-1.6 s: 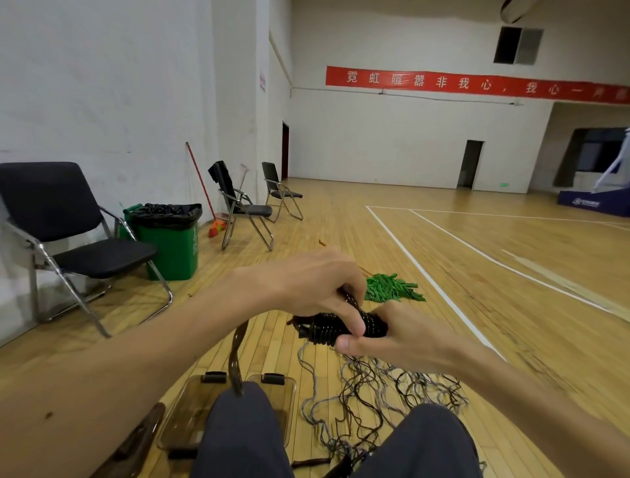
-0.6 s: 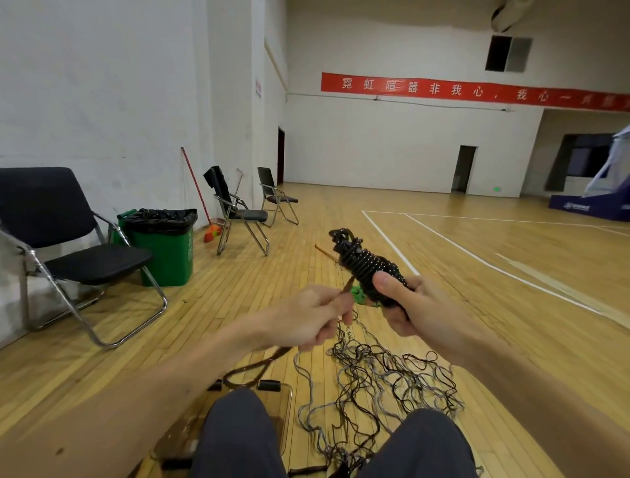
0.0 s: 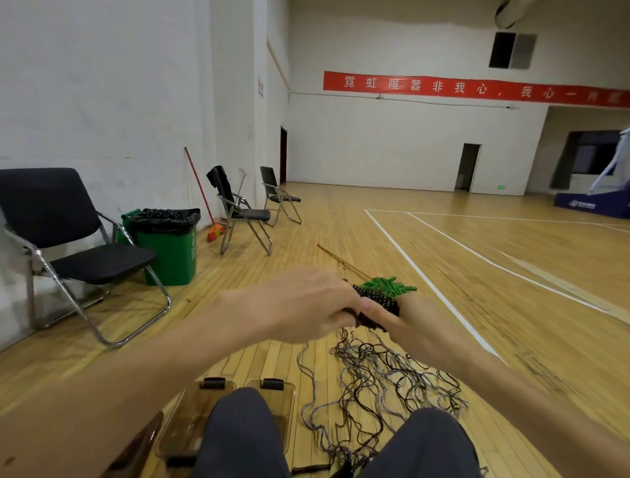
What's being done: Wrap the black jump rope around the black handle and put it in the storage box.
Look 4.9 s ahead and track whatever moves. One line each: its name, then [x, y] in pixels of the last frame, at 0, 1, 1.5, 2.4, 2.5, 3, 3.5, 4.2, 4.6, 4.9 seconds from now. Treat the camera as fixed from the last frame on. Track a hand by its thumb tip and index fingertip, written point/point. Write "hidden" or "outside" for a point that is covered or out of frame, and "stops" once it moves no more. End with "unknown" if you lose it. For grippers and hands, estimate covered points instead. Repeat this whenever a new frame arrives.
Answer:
black jump rope, coiled around its handles: [370, 306] [342, 293] [338, 287] [261, 419] [261, 425] outside [266, 454] [261, 444] stops
black jump rope with black handles: [311, 469] [311, 469] [311, 469] [311, 469] [311, 469] [311, 469] [311, 469] [321, 467] [310, 473] [323, 453]
left hand: [358, 312]/[350, 317] [351, 275]/[350, 278] [315, 285]/[332, 282] [259, 393]/[252, 404] [259, 398]/[252, 412] [256, 441]/[247, 451] [265, 414]/[262, 420] [313, 472]/[315, 465] [311, 476]/outside [321, 454]/[320, 460]
right hand: [359, 300]/[391, 327] [354, 313]/[359, 342] [337, 278]/[342, 315] [260, 402]/[267, 396] [261, 407]/[269, 399] [261, 447]/[262, 454] [278, 406]/[273, 411] [335, 463]/[334, 464] [348, 472]/outside [350, 470]/[357, 471]

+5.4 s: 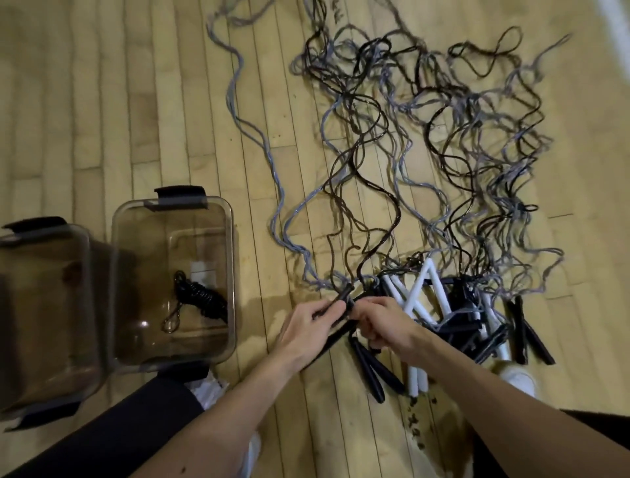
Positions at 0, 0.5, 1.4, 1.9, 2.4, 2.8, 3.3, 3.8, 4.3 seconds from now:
black jump rope with black handles: [337, 305] [352, 345] [285, 284] [312, 336] hidden hidden hidden hidden hidden
left hand: [346, 295]/[351, 312] [371, 365]/[370, 364] [289, 282]/[293, 293] [272, 258]/[290, 254] unknown
right hand: [352, 316]/[356, 321] [376, 276]/[369, 300] [292, 279]/[296, 285] [267, 212]/[234, 284] unknown

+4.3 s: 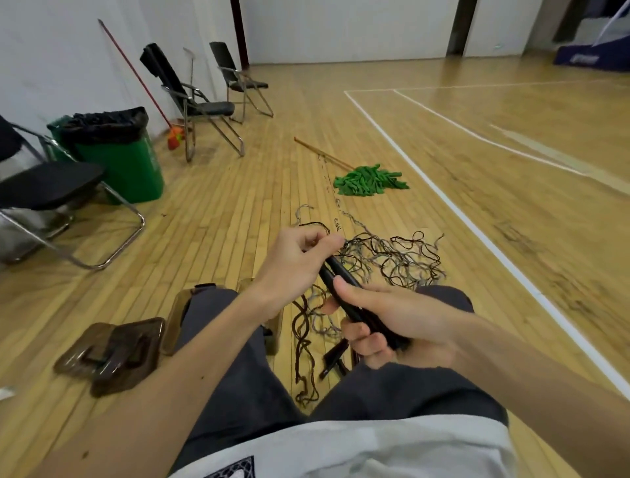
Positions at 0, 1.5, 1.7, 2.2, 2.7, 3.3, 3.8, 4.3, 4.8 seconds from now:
black jump rope with black handles: [358, 301] [355, 318] [359, 344] [355, 406] [341, 329] [366, 283] [357, 300] [349, 343] [336, 364]
left hand: [341, 232]/[331, 262] [337, 330]/[314, 337] [346, 345]/[318, 342] [383, 403]/[352, 385] [365, 302]/[361, 332] [348, 314]/[351, 342] [350, 319]/[326, 321] [355, 333]/[346, 307] [359, 342]/[346, 335]
right hand: [329, 283]/[326, 311] [345, 333]/[366, 349] [351, 359]/[381, 373] [357, 427]/[395, 428] [346, 362]/[361, 371] [363, 299]/[377, 319] [348, 312]/[374, 326] [343, 356]/[377, 370] [340, 391]/[372, 403]

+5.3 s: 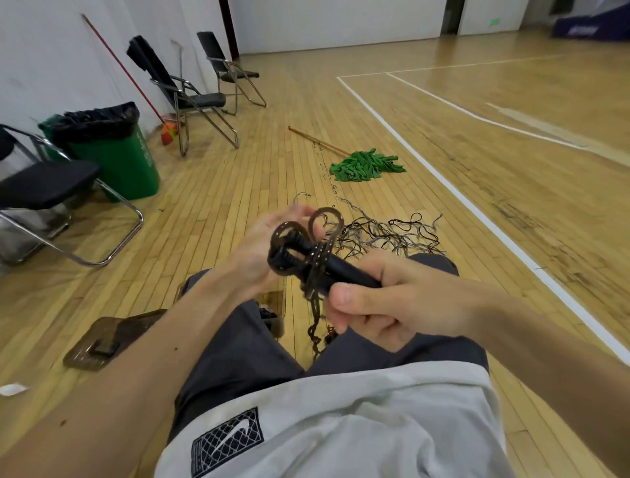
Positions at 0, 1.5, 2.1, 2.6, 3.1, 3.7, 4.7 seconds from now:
black jump rope with black handles: [323, 269] [355, 269] [339, 302] [324, 305] [337, 253] [365, 239] [335, 291]
left hand: [306, 205]/[324, 214] [345, 258]/[347, 254] [372, 267]/[355, 274] [359, 266]/[357, 276] [334, 258]/[339, 284] [351, 287]/[354, 290] [352, 267]/[345, 266]
right hand: [327, 297]/[345, 331] [343, 277]/[371, 296] [340, 322]/[374, 334] [335, 343]/[368, 345] [334, 288]/[338, 302] [361, 261]/[374, 273] [340, 315]/[370, 321]

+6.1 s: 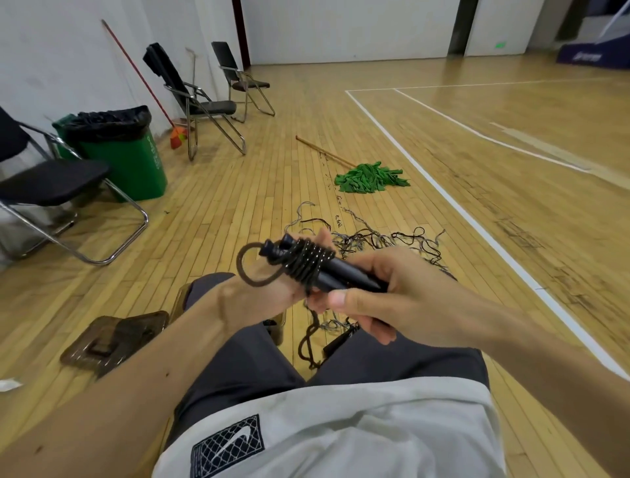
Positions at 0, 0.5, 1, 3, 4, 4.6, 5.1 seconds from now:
black jump rope with black handles: [320, 267] [340, 231] [344, 247] [317, 263] [353, 264] [333, 330] [335, 241]
right hand: [326, 295]/[331, 302] [346, 257]/[352, 265] [346, 268]/[367, 279] [339, 288]/[357, 306] [344, 275]/[360, 297] [354, 347]/[381, 363] [345, 278]/[344, 295]

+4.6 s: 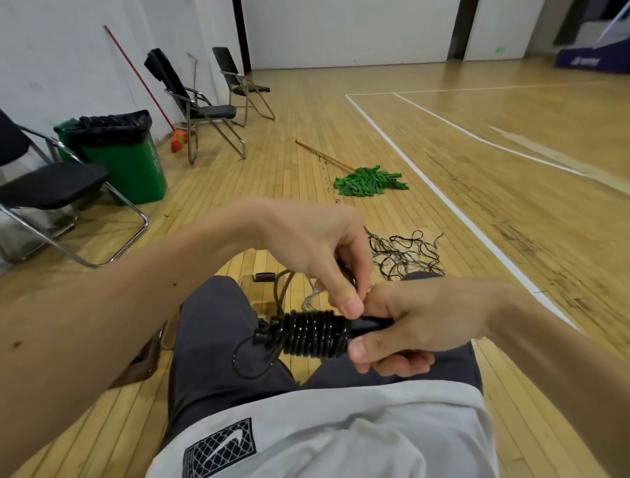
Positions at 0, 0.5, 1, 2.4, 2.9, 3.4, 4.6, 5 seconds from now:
black jump rope with black handles: [323, 333] [326, 245] [353, 227] [311, 300] [309, 273] [317, 208] [336, 251] [318, 291]
left hand: [364, 309]/[361, 300] [342, 236]/[351, 255] [335, 255]/[340, 287] [357, 283]/[330, 266] [364, 255]/[328, 269] [328, 213]/[319, 251] [339, 253]/[335, 232] [358, 292]/[342, 271]
right hand: [344, 350]/[369, 366] [333, 281]/[333, 298] [354, 250]/[351, 268] [327, 325]/[373, 338] [331, 327]/[333, 326] [322, 255]/[325, 239] [335, 275]/[353, 282] [329, 324]/[340, 310]

